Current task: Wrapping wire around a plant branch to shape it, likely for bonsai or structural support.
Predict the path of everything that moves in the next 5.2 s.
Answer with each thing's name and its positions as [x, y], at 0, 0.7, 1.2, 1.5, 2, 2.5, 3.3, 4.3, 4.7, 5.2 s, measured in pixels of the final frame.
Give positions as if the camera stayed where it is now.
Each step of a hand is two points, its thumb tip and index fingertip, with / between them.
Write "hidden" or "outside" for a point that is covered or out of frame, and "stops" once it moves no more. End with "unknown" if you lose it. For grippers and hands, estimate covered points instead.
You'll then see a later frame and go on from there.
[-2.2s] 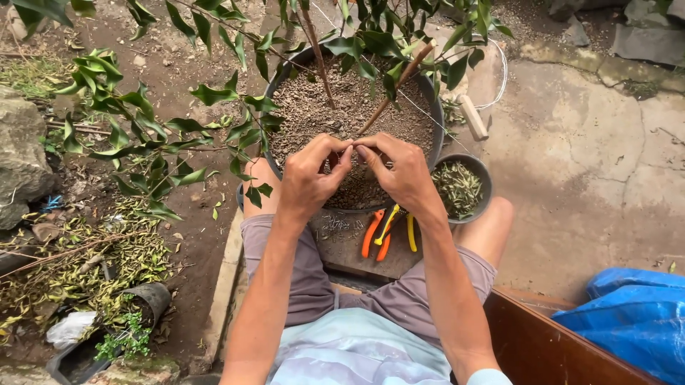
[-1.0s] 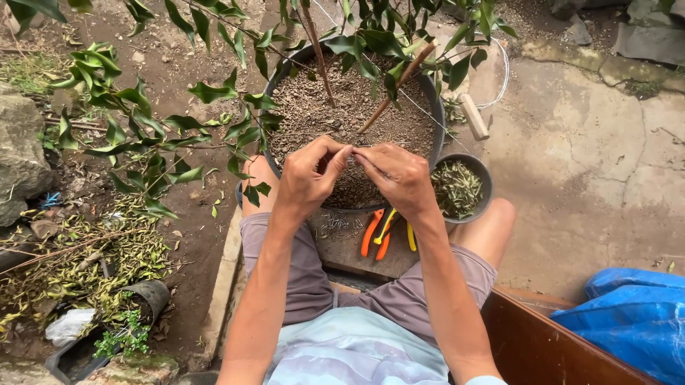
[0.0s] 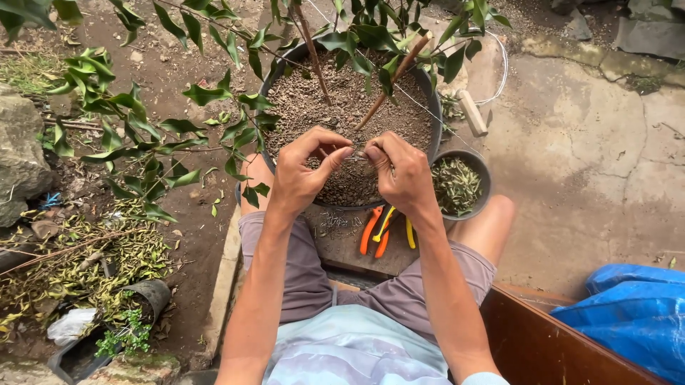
left hand: [349, 149]/[351, 144] [359, 161]/[365, 160] [357, 160]/[361, 164] [358, 160]/[362, 156] [359, 160]/[358, 157] [359, 158]/[361, 157] [349, 150]/[354, 155] [347, 147]/[349, 144] [362, 159]/[363, 147] [359, 158]/[360, 152]
right hand: [369, 147]/[370, 159] [369, 151]/[372, 169] [365, 152]/[373, 172] [368, 150]/[374, 170] [369, 147]/[374, 171] [369, 147]/[371, 172] [372, 142]/[372, 162] [369, 146]/[362, 151] [372, 145]/[365, 145] [366, 151]/[361, 144]

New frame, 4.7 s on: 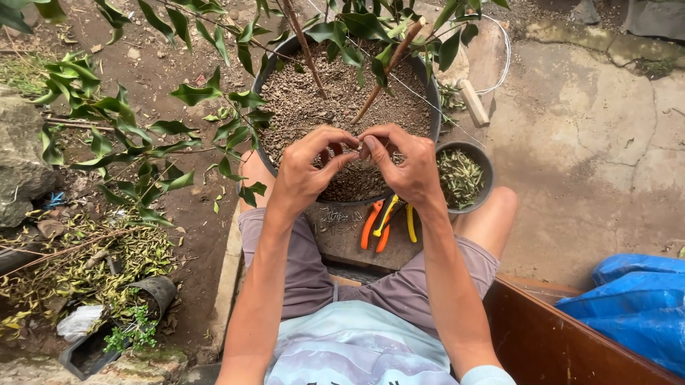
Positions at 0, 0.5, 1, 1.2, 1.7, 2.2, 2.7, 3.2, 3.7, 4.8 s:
short piece of thin silver wire: [360, 149] [358, 149] [357, 148] [361, 148] [352, 151] [350, 170] [358, 157] [352, 145] [356, 151] [361, 156]
left hand: [357, 155]/[358, 142] [355, 154]/[356, 147] [349, 150]/[350, 148] [352, 151]/[351, 150] [347, 149]/[344, 146] [356, 161]/[358, 151] [352, 155]/[355, 154] [342, 142]/[346, 141] [344, 146]/[350, 149] [351, 157]/[357, 164]
right hand: [368, 140]/[361, 140] [363, 146]/[357, 139] [361, 148]/[360, 145] [366, 147]/[369, 143] [359, 147]/[353, 122] [362, 151]/[355, 126] [361, 152]/[348, 133] [356, 147]/[349, 142] [362, 147]/[360, 153] [366, 149]/[364, 157]

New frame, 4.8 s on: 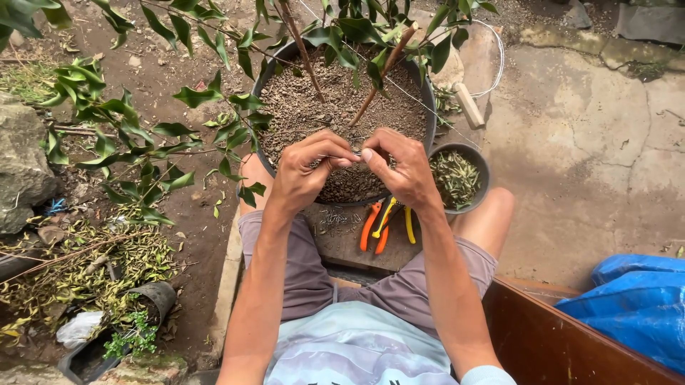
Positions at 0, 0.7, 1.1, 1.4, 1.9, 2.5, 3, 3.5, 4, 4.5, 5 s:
short piece of thin silver wire: [359, 156] [356, 153] [357, 152] [353, 147] [354, 148] [349, 146] [344, 148] [347, 153] [346, 152] [342, 153] [352, 155]
left hand: [349, 157]/[355, 164] [342, 147]/[350, 155] [351, 150]/[353, 148] [347, 145]/[348, 142] [348, 146]/[348, 147] [343, 142]/[346, 148] [337, 138]/[345, 152] [337, 142]/[347, 149] [333, 142]/[342, 142] [330, 140]/[332, 139] [335, 145]/[335, 147]
right hand: [363, 149]/[362, 158] [365, 147]/[361, 154] [358, 148]/[360, 153] [357, 151]/[359, 152] [359, 155]/[365, 158] [355, 151]/[351, 145] [356, 153]/[349, 151] [362, 152]/[356, 156] [360, 143]/[351, 141] [352, 151]/[346, 144] [371, 135]/[369, 127]

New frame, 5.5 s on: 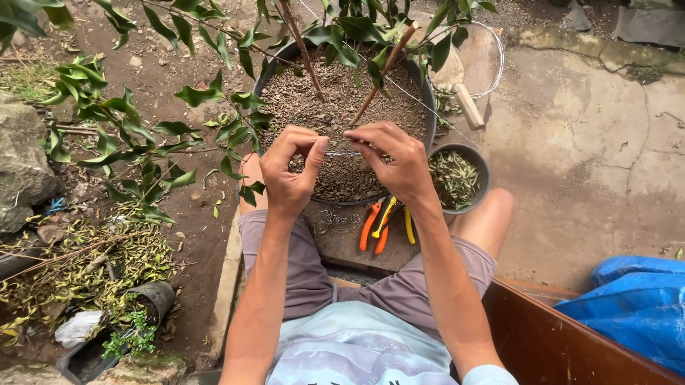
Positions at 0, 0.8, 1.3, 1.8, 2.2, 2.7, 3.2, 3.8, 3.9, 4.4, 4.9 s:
short piece of thin silver wire: [340, 153] [351, 144] [338, 150] [339, 160] [347, 153] [347, 159] [348, 156] [344, 153] stops
left hand: [322, 139]/[324, 140] [346, 145]/[347, 142] [341, 149]/[345, 148] [342, 159]/[344, 159] [344, 148]/[344, 150] [343, 149]/[339, 159] [345, 148]/[340, 158] [335, 144]/[335, 158] [335, 144]/[336, 157] [341, 147]/[339, 158] [346, 147]/[346, 145]
right hand: [355, 145]/[348, 138] [357, 140]/[354, 135] [356, 153]/[352, 146] [353, 167]/[348, 164] [355, 161]/[349, 156] [355, 166]/[345, 160] [351, 166]/[342, 159] [354, 162]/[348, 159] [355, 160]/[349, 154] stops

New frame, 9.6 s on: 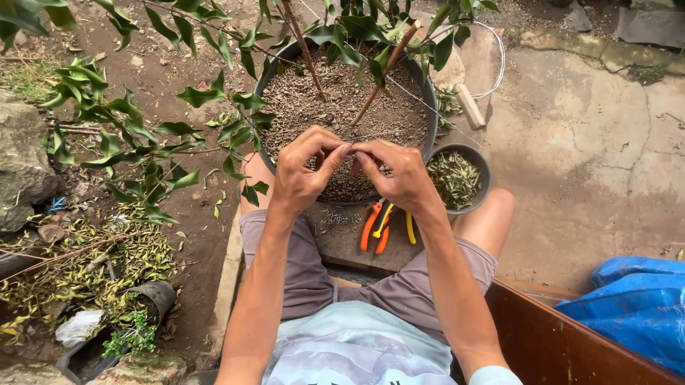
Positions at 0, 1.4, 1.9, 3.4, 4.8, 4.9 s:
short piece of thin silver wire: [351, 150] [353, 150] [346, 152] [337, 150] [354, 117] [357, 120]
left hand: [345, 147]/[346, 150] [347, 151]/[347, 153] [340, 146]/[341, 151] [329, 140]/[328, 153] [351, 121]/[350, 110] [354, 123]/[351, 111]
right hand: [358, 155]/[346, 149] [362, 156]/[353, 151] [360, 159]/[349, 153] [350, 162]/[342, 154] [361, 104]/[354, 108] [360, 103]/[352, 110]

